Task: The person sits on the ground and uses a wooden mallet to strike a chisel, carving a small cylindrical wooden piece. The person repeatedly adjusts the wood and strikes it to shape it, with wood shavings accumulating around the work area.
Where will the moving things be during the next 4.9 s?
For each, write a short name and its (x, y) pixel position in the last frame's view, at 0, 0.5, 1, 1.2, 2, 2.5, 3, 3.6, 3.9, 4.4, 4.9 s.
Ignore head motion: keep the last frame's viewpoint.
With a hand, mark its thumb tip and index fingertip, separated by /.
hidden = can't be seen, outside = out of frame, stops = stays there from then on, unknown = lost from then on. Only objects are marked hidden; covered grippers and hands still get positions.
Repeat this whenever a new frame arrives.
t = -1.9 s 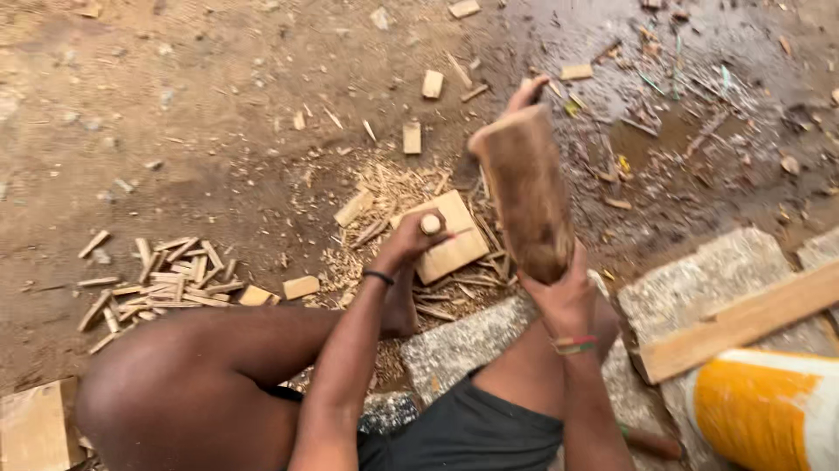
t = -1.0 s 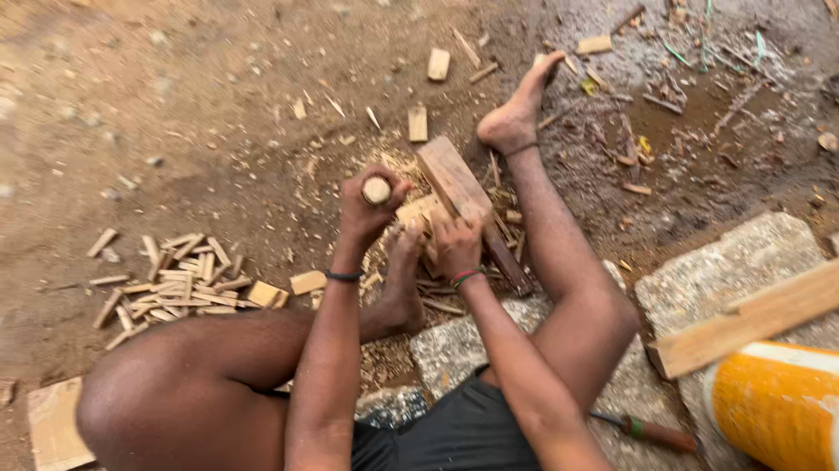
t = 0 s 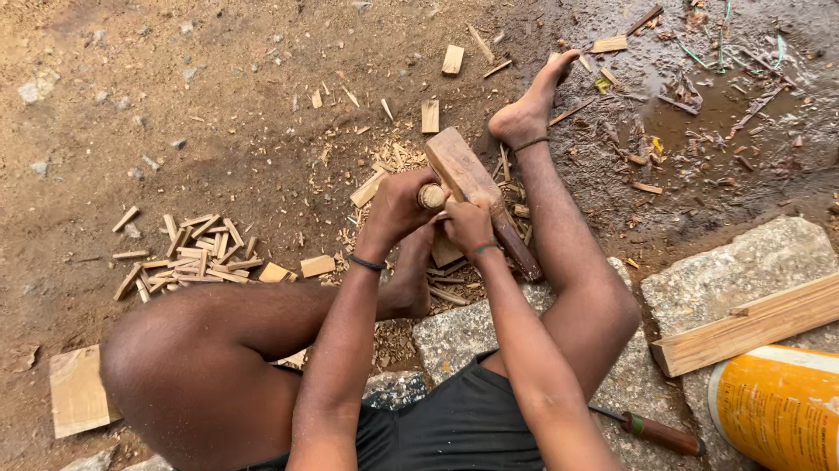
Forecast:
wooden mallet: (476, 191) (468, 180) (464, 166) (472, 156) (518, 203) (585, 195) (605, 185) (538, 199) (479, 227) (479, 222) (535, 253)
wooden-handled chisel: (430, 198) (446, 186) (461, 191) (470, 204) (470, 189) (464, 203) (463, 201) (459, 210) (458, 205) (457, 196) (455, 187)
left hand: (448, 199)/(438, 188) (475, 190)/(463, 184) (489, 206)/(478, 195) (487, 217)/(485, 203) (491, 204)/(478, 196) (484, 216)/(471, 209) (484, 212)/(472, 206) (481, 221)/(471, 214) (470, 216)/(469, 196) (479, 222)/(476, 200) (484, 192)/(473, 186)
right hand: (448, 218)/(446, 212) (476, 234)/(507, 211) (483, 235)/(504, 207) (480, 225)/(499, 210) (573, 261)/(605, 240) (575, 271)/(629, 245) (562, 260)/(600, 244) (536, 277)/(587, 257) (535, 281)/(559, 254) (537, 285)/(563, 251) (549, 312)/(597, 278)

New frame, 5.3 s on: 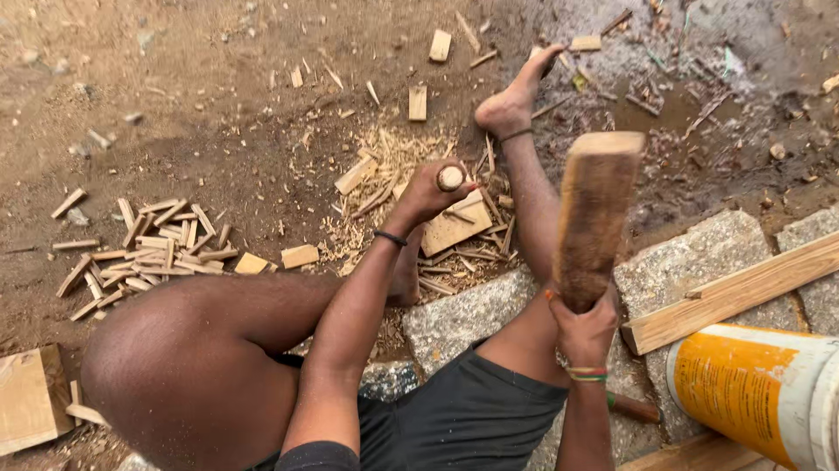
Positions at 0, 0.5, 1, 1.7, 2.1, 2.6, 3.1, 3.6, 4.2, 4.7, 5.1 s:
wooden mallet: (593, 225) (587, 225) (547, 219) (479, 191) (553, 206) (663, 253) (611, 280) (618, 279) (605, 257) (601, 172) (492, 201)
wooden-handled chisel: (450, 179) (453, 187) (428, 160) (438, 183) (442, 195) (439, 190) (444, 178) (448, 182) (447, 181) (449, 179) (436, 190)
left hand: (476, 189)/(462, 184) (479, 194)/(465, 189) (457, 174)/(450, 168) (466, 196)/(457, 183) (463, 202)/(455, 197) (458, 201)/(449, 196) (468, 193)/(454, 187) (475, 197)/(457, 185) (472, 193)/(455, 185) (472, 193)/(457, 185) (456, 216)/(450, 188)
right hand: (548, 295)/(577, 282) (549, 291)/(582, 272) (530, 290)/(573, 259) (528, 256)/(556, 222) (536, 277)/(575, 254) (571, 308)/(579, 320) (557, 338)/(572, 334) (559, 335)/(571, 325) (553, 321)/(569, 318) (566, 251)/(593, 249) (531, 270)/(563, 228)

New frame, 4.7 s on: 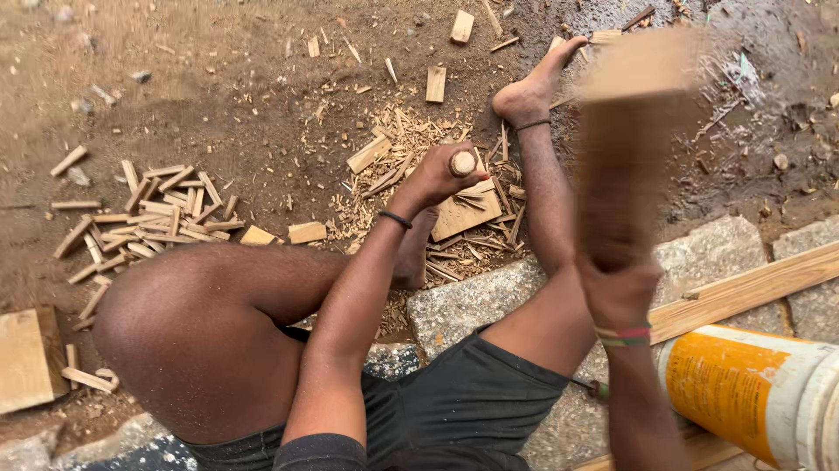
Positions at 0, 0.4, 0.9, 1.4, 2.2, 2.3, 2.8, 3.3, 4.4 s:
wooden mallet: (627, 164) (523, 189) (561, 269) (531, 284) (496, 258) stops
wooden-handled chisel: (461, 165) (448, 175) (431, 187) (391, 154) (340, 145) (340, 148) (339, 145) (357, 150) (350, 154)
thin wood sliver: (469, 196) (469, 196) (469, 196) (469, 196) (442, 174) (446, 169) (547, 111) hidden hidden
short split wood stick: (471, 203) (471, 203) (471, 203) (471, 203) (471, 203) (471, 203) (471, 203) (451, 200) (522, 166)
left hand: (483, 179)/(468, 171) (465, 202)/(460, 173) (456, 200)/(445, 196) (420, 151)/(413, 148) (368, 136)/(357, 143) (372, 138)/(363, 146) (373, 138)/(360, 144) (391, 142)/(376, 147) (386, 147)/(367, 151)
right hand: (578, 241)/(605, 241) (542, 259)/(577, 219) (558, 330)/(590, 311) (518, 320)/(525, 311) (435, 186)/(432, 179) (436, 178)/(435, 169) (530, 131)/(519, 125) (447, 209)/(453, 198) (505, 165)/(506, 180)

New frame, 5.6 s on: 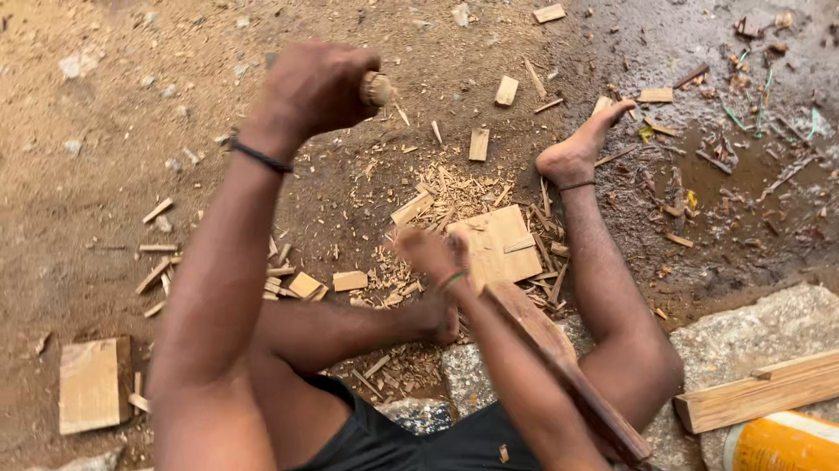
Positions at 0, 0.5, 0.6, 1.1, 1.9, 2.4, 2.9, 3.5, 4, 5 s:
wooden-handled chisel: (361, 86) (312, 168) (334, 194) (341, 212) (343, 162) (337, 155) (328, 152) (315, 151) (314, 149) (308, 144)
small rectangular wood block: (478, 144) (478, 144) (478, 144) (491, 151) (475, 225) (472, 228) (475, 227) (494, 228) (475, 232) (480, 232)
left hand: (383, 77)/(359, 81) (325, 175)/(322, 162) (345, 206)/(343, 191) (353, 225)/(349, 210) (357, 177)/(350, 160) (358, 173)/(345, 151) (348, 172)/(331, 151) (336, 169)/(321, 154) (333, 168)/(319, 147) (322, 161)/(312, 137)
right hand: (397, 248)/(399, 238) (466, 180)/(471, 181) (482, 165)/(493, 166) (477, 165)/(500, 149) (482, 224)/(489, 238) (475, 224)/(478, 248) (480, 235)/(475, 228) (487, 236)/(498, 226) (462, 234)/(482, 237) (470, 246)/(478, 232)

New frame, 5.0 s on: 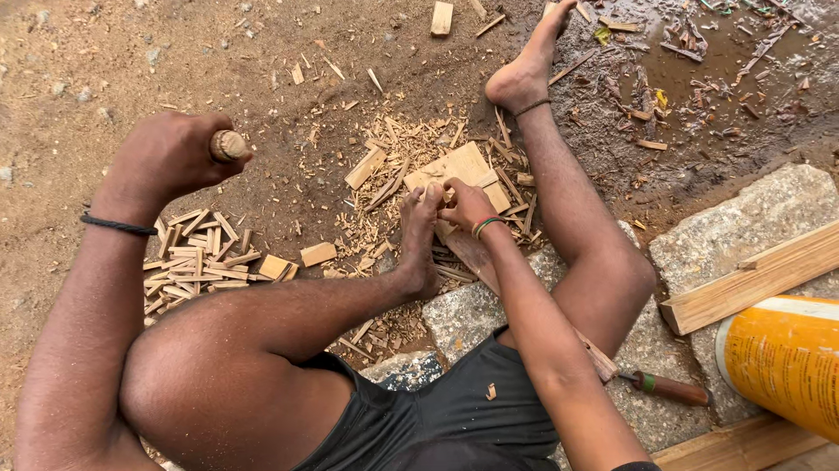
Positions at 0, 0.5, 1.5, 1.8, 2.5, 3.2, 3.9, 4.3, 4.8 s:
wooden mallet: (477, 262) (477, 262) (477, 262) (477, 262) (513, 275) (519, 280) (605, 256) (764, 271) (748, 310)
wooden-handled chisel: (227, 147) (229, 147) (212, 144) (197, 154) (497, 147) (480, 164) (480, 170) (463, 160) (478, 161)
left hand: (247, 161)/(230, 137) (248, 163)/(228, 139) (231, 161)/(213, 139) (223, 169)/(203, 144) (535, 167)/(514, 152) (511, 172)/(490, 161) (502, 182)/(489, 172) (489, 180)/(476, 172) (501, 174)/(485, 164)
right hand: (443, 210)/(449, 193) (443, 203)/(455, 204) (447, 204)/(449, 198) (447, 204)/(448, 196) (532, 327)/(556, 288) (558, 334)/(575, 318) (614, 347)/(615, 326) (652, 344)/(670, 307) (653, 303)/(686, 280)

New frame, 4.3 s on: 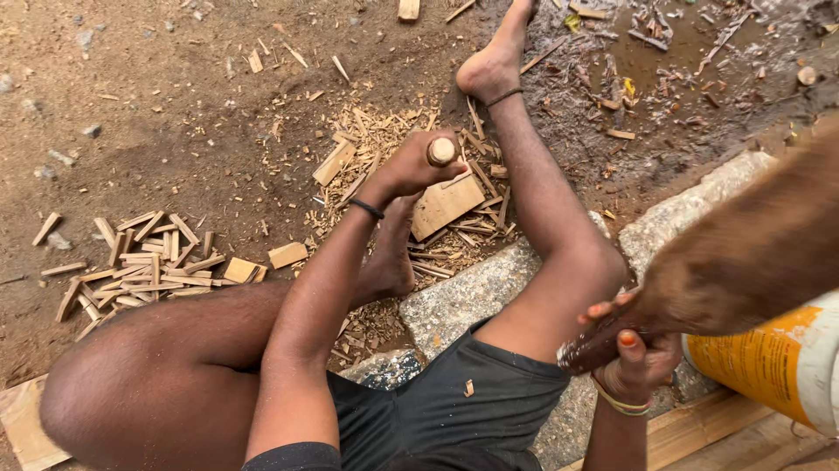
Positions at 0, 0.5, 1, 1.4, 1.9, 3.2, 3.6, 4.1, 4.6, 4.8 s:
wooden mallet: (734, 262) (730, 299) (509, 183) (584, 136) (555, 174) (786, 236) (515, 141) (569, 136) (483, 145) (472, 170)
wooden-handled chisel: (442, 152) (457, 153) (451, 158) (446, 162) (439, 176) (438, 168) (442, 162) (432, 169) (430, 165) (421, 180)
left hand: (468, 172)/(454, 164) (480, 166)/(464, 155) (473, 170)/(461, 158) (466, 175)/(451, 168) (459, 186)/(451, 179) (459, 174)/(446, 173) (459, 172)/(447, 168) (455, 178)/(444, 174) (453, 176)/(445, 163) (440, 180)/(434, 169)
right hand: (628, 333)/(645, 296) (630, 294)/(661, 270) (564, 238)/(589, 210) (556, 228)/(598, 212) (559, 247)/(598, 225) (651, 230)/(710, 218) (543, 217)/(567, 203) (521, 213)/(559, 202) (524, 207)/(552, 172) (493, 231)/(521, 208)

